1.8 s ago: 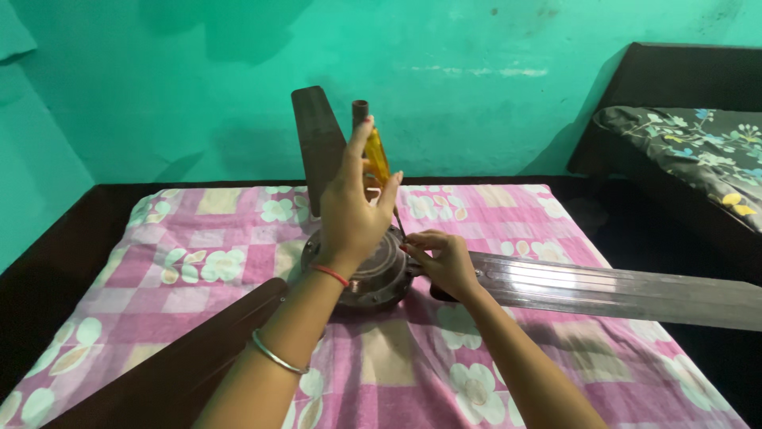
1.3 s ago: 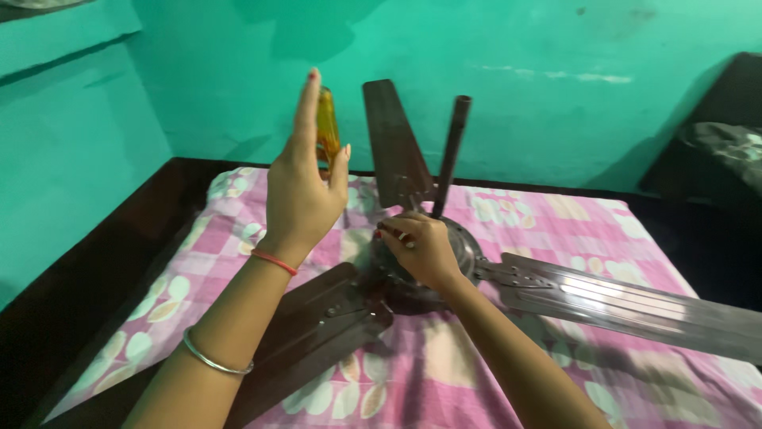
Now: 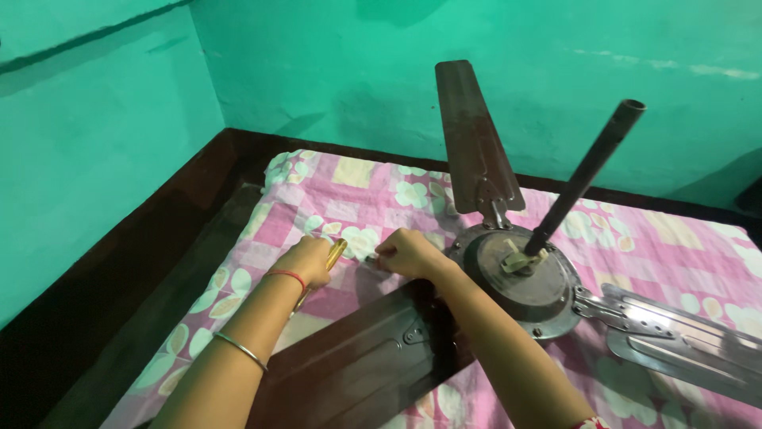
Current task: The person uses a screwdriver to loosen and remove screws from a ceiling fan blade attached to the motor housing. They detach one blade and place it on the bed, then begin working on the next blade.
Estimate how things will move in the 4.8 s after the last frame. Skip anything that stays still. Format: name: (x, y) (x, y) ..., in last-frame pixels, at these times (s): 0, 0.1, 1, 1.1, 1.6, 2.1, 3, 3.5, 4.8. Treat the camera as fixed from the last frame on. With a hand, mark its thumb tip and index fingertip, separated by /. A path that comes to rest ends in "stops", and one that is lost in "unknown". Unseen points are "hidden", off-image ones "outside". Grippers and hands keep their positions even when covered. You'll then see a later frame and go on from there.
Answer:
yellow-handled screwdriver: (335, 254) (341, 249) (665, 217) (668, 225) (672, 236) (667, 237) (684, 243) (680, 237) (687, 239)
brown metal fan blade: (702, 349) (702, 349) (702, 349) (702, 349) (702, 349) (702, 349) (702, 349) (702, 349) outside
small dark screw: (374, 256) (377, 256) (391, 265) stops
left hand: (321, 275)/(323, 261) (327, 266)/(328, 255) (662, 243)/(688, 166) (670, 250)/(689, 176) (672, 257)/(689, 200) (668, 259)/(687, 200) (681, 266)/(713, 209) (682, 258)/(712, 200) (680, 261)/(721, 202)
right hand: (381, 261)/(375, 251) (387, 254)/(383, 248) (597, 324)/(598, 297) (597, 335)/(604, 293) (597, 355)/(594, 286) (602, 366)/(597, 289) (601, 365)/(594, 290) (615, 375)/(610, 283) (638, 383)/(620, 291)

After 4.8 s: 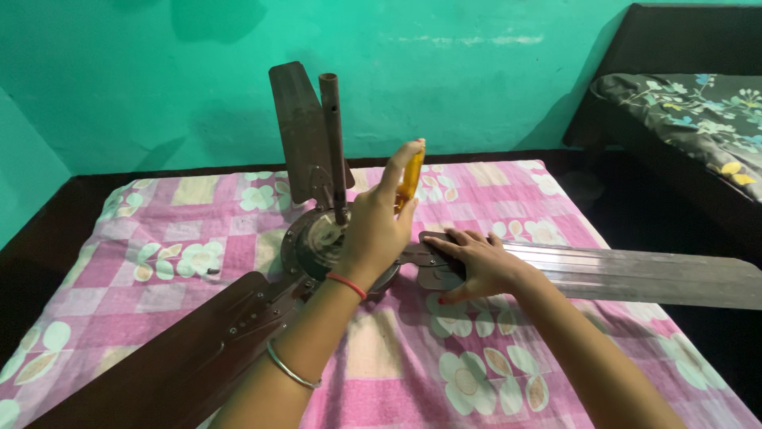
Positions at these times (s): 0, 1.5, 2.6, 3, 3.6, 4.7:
yellow-handled screwdriver: (411, 178) (418, 172) (428, 180) (414, 172) (414, 174) (400, 171)
brown metal fan blade: (595, 274) (580, 264) (562, 242) (561, 244) (561, 246) (587, 259)
left hand: (420, 197)/(415, 141) (426, 191)/(425, 133) (440, 196)/(438, 141) (428, 196)/(418, 136) (420, 197)/(418, 138) (415, 187)/(404, 137)
right hand: (446, 309)/(424, 235) (458, 301)/(428, 233) (475, 276)/(462, 226) (473, 276)/(497, 235) (484, 253)/(469, 252) (475, 264)/(472, 260)

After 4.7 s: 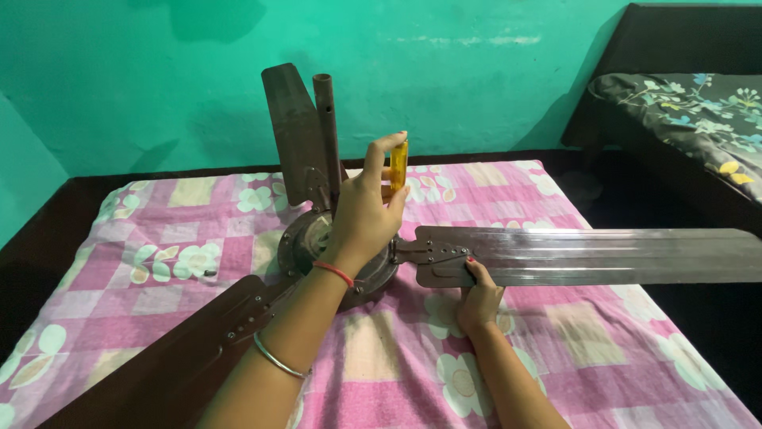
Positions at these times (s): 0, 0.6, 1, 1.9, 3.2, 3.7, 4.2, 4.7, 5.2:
yellow-handled screwdriver: (398, 169) (414, 174) (410, 171) stops
left hand: (413, 185)/(401, 135) (424, 186)/(425, 134) (422, 182)/(424, 132) (422, 179)/(418, 131) (421, 175)/(419, 129) (420, 174)/(419, 129) (429, 177)/(426, 126) (423, 174)/(422, 127) (419, 174)/(419, 123)

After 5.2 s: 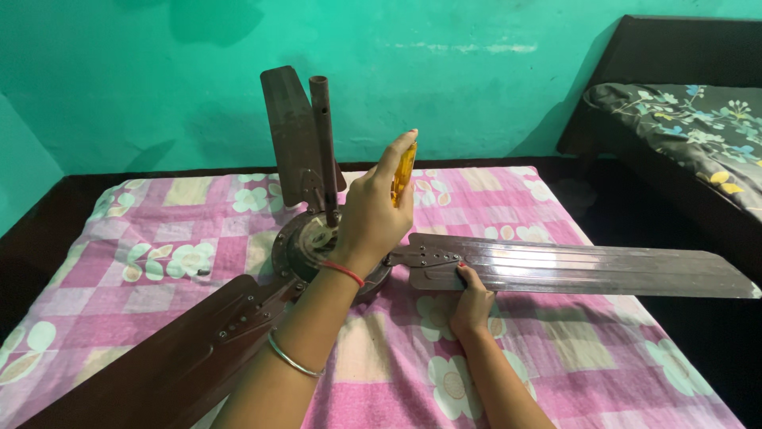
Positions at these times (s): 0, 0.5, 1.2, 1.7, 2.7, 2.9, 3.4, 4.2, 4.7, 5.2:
left hand: (413, 179)/(413, 128) (413, 179)/(405, 129) (418, 183)/(417, 138) (416, 181)/(412, 135) (415, 179)/(409, 133) (416, 179)/(406, 131) (428, 186)/(422, 134) (415, 181)/(407, 131) stops

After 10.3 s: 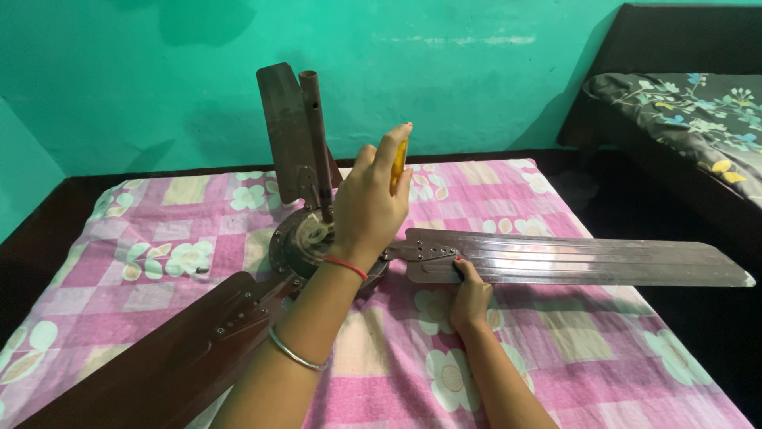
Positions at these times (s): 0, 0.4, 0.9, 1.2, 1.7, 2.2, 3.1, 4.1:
yellow-handled screwdriver: (399, 163) (394, 161) (401, 161) (404, 163) (400, 163) (402, 165) (392, 168) (386, 230)
left hand: (409, 171)/(404, 123) (406, 170)/(401, 118) (412, 168)/(409, 116) (419, 174)/(410, 121) (409, 174)/(407, 122) (416, 181)/(405, 131) (407, 181)/(394, 133) (394, 244)/(381, 242)

